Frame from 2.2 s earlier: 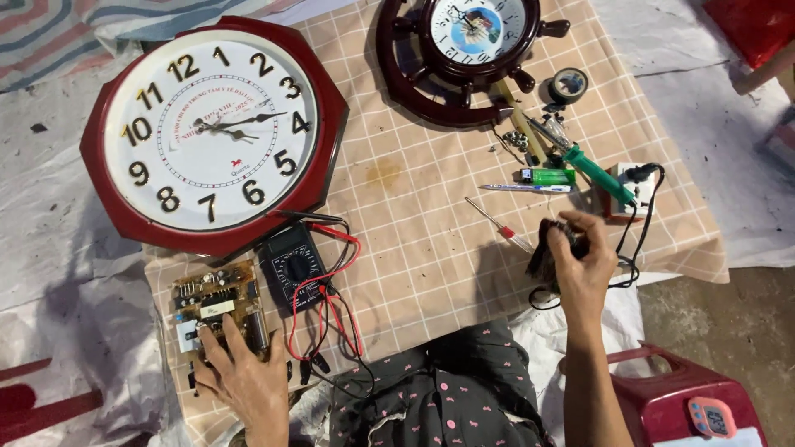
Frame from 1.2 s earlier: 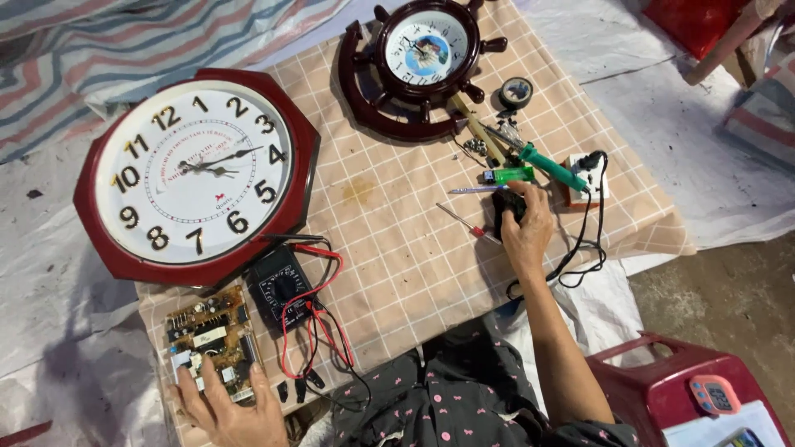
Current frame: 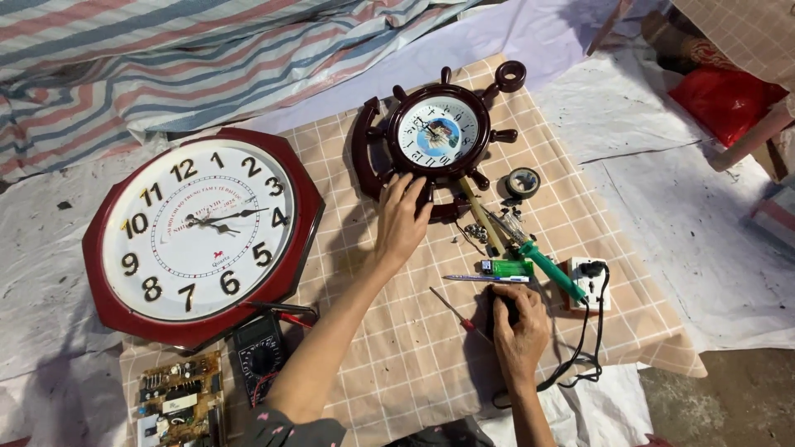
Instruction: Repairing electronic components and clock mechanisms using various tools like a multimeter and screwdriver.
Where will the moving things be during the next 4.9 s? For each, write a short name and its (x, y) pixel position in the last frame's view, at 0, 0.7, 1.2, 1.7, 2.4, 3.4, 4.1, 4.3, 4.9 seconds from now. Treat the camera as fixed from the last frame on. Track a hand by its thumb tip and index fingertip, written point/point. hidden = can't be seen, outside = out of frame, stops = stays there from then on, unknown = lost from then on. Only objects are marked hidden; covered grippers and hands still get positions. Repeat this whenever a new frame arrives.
dark ship-wheel anchor clock: (431, 139) (431, 139) (431, 139) (431, 139) (431, 139) (431, 139) (431, 139) (431, 139) (420, 158)
dark green scouring pad: (502, 310) (501, 310) (497, 311) (507, 312) (514, 315) (533, 313) (468, 318) stops
left hand: (429, 204)/(423, 176) (438, 176)/(452, 149) (435, 176)/(465, 149) (436, 168)/(466, 147) (444, 186)/(468, 167) (449, 213)/(466, 171) (371, 248)/(358, 235) (370, 248)/(357, 234) (381, 248)/(373, 235)
right hand: (500, 302)/(496, 291) (498, 300)/(495, 290) (497, 302)/(492, 292) (502, 301)/(499, 290) (508, 303)/(512, 291) (515, 300)/(526, 288) (475, 261)/(479, 247) (467, 187)/(475, 185) (449, 156)/(463, 162)

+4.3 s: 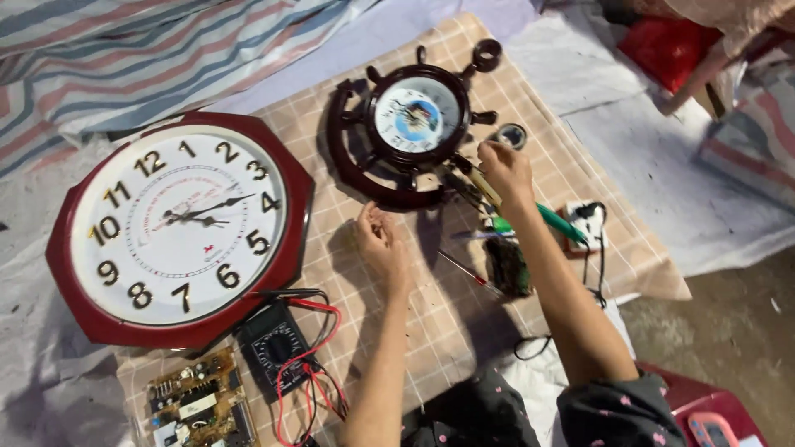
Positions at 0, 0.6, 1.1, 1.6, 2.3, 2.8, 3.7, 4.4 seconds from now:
dark ship-wheel anchor clock: (409, 125) (425, 124) (419, 122) (419, 121) (418, 123) (415, 124) (467, 164) (464, 305)
left hand: (389, 219)/(373, 206) (398, 218)/(389, 205) (394, 216)/(390, 205) (394, 217)/(393, 206) (395, 216)/(396, 208) (396, 218)/(397, 208) (353, 236)/(347, 234) (332, 386)/(317, 364)
right hand: (480, 147)/(484, 146) (457, 117)/(469, 123) (449, 123)/(465, 120) (454, 121)/(469, 121) (450, 121)/(460, 126) (448, 121)/(458, 125) (522, 180)/(530, 183) (534, 329)/(535, 315)

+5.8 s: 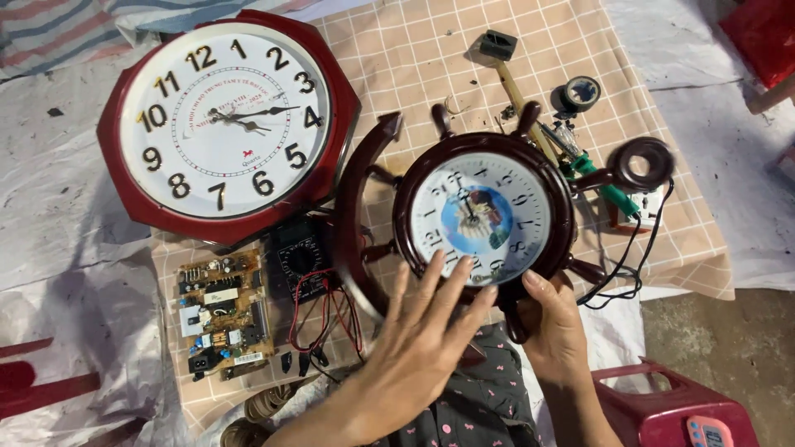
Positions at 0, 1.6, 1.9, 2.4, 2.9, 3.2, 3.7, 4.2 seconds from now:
dark ship-wheel anchor clock: (472, 226) (413, 162) (415, 200) (405, 216) (270, 173) (271, 157) (337, 146) (409, 159)
left hand: (428, 337)/(489, 284) (359, 237)/(401, 259) (390, 267)/(401, 269) (367, 254)/(367, 249) (235, 226)/(229, 206) (222, 210)/(213, 182) (302, 182)/(305, 170) (365, 194)/(377, 178)
right hand: (522, 275)/(516, 249) (438, 297)/(439, 224) (375, 280)/(375, 231) (560, 247)/(561, 225) (595, 275)/(590, 259) (586, 279)/(580, 263) (561, 275)/(551, 261) (529, 277)/(523, 255)

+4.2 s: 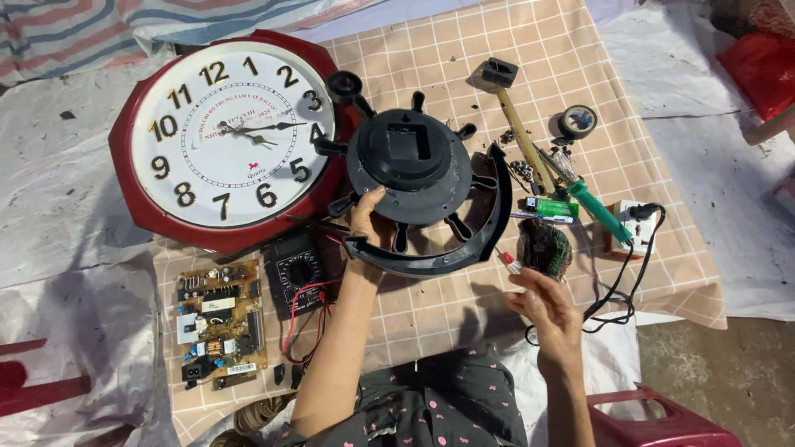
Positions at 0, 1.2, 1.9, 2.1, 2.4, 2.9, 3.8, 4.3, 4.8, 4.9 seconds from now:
black square clock movement: (499, 72) (499, 72) (499, 72) (499, 72) (495, 66) (507, 81) (430, 308) (378, 308) (376, 290) (374, 285)
left hand: (370, 206)/(382, 191) (334, 228)/(356, 215) (392, 288)/(346, 256) (401, 293)/(360, 262) (392, 291)/(368, 263) (385, 287)/(368, 260) (423, 342)/(405, 273) (356, 295)/(381, 281) (350, 277)/(369, 248) (349, 274)/(368, 245)
right hand: (526, 293)/(521, 271) (465, 259)/(454, 261) (536, 229)/(526, 209) (533, 101)/(532, 93) (495, 82)/(501, 44) (513, 87)/(506, 77) (461, 303)/(448, 290) (472, 280)/(464, 273) (480, 193)/(472, 142) (485, 189)/(474, 146)

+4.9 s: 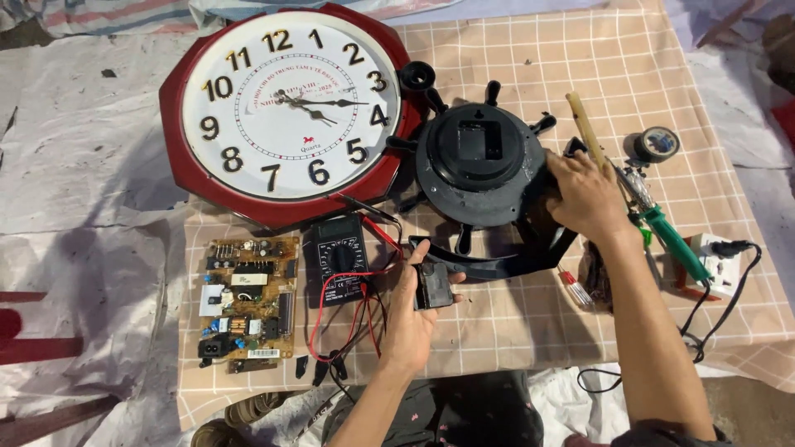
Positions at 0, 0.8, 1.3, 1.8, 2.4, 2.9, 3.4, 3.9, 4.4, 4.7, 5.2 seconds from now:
dark ship-wheel anchor clock: (481, 171) (472, 136) stops
black square clock movement: (432, 286) (412, 219) (425, 240) (435, 256) (436, 255) (465, 295) (480, 322) (498, 320) (497, 310) (496, 308) (489, 306)
left hand: (411, 269)/(428, 241) (387, 202)/(398, 183) (405, 231)/(416, 209) (411, 247)/(434, 234) (414, 244)/(433, 232) (438, 272)/(469, 264) (453, 299)/(460, 292) (488, 304)/(511, 302) (480, 290)/(495, 301) (484, 290)/(486, 301) (486, 293)/(490, 290)
right hand: (553, 202)/(547, 154) (535, 168)/(538, 152) (544, 148)/(549, 131) (527, 57)/(527, 49) (607, 143)/(596, 142) (570, 223)/(572, 210) (477, 355)/(491, 286) (479, 351)/(513, 307) (502, 333)/(509, 288) (512, 327)/(506, 293) (498, 330)/(505, 306)

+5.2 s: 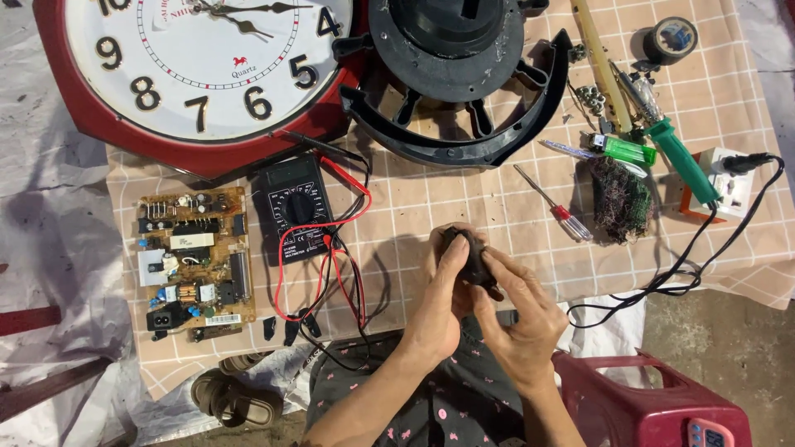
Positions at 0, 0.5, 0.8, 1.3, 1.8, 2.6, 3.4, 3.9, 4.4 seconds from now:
black square clock movement: (470, 257) (459, 240) (454, 238) (458, 241) (461, 240) (470, 247) (454, 252) (437, 239) (444, 248)
translucent clock movement cover: hidden hidden hidden hidden hidden hidden (524, 234) (504, 219) (509, 212)
left hand: (465, 243)/(470, 239) (459, 220)/(467, 217) (469, 224)/(471, 220) (471, 227)/(474, 225) (458, 219)/(472, 213) (451, 229)/(475, 217) (406, 216)/(443, 219) (385, 200)/(459, 209) (397, 207)/(476, 210)
right hand: (480, 283)/(488, 256) (466, 263)/(469, 234) (472, 266)/(475, 234) (473, 266)/(473, 234) (470, 272)/(480, 227) (479, 277)/(505, 215) (561, 229)/(525, 221) (526, 213)/(529, 196) (537, 237)/(535, 238)

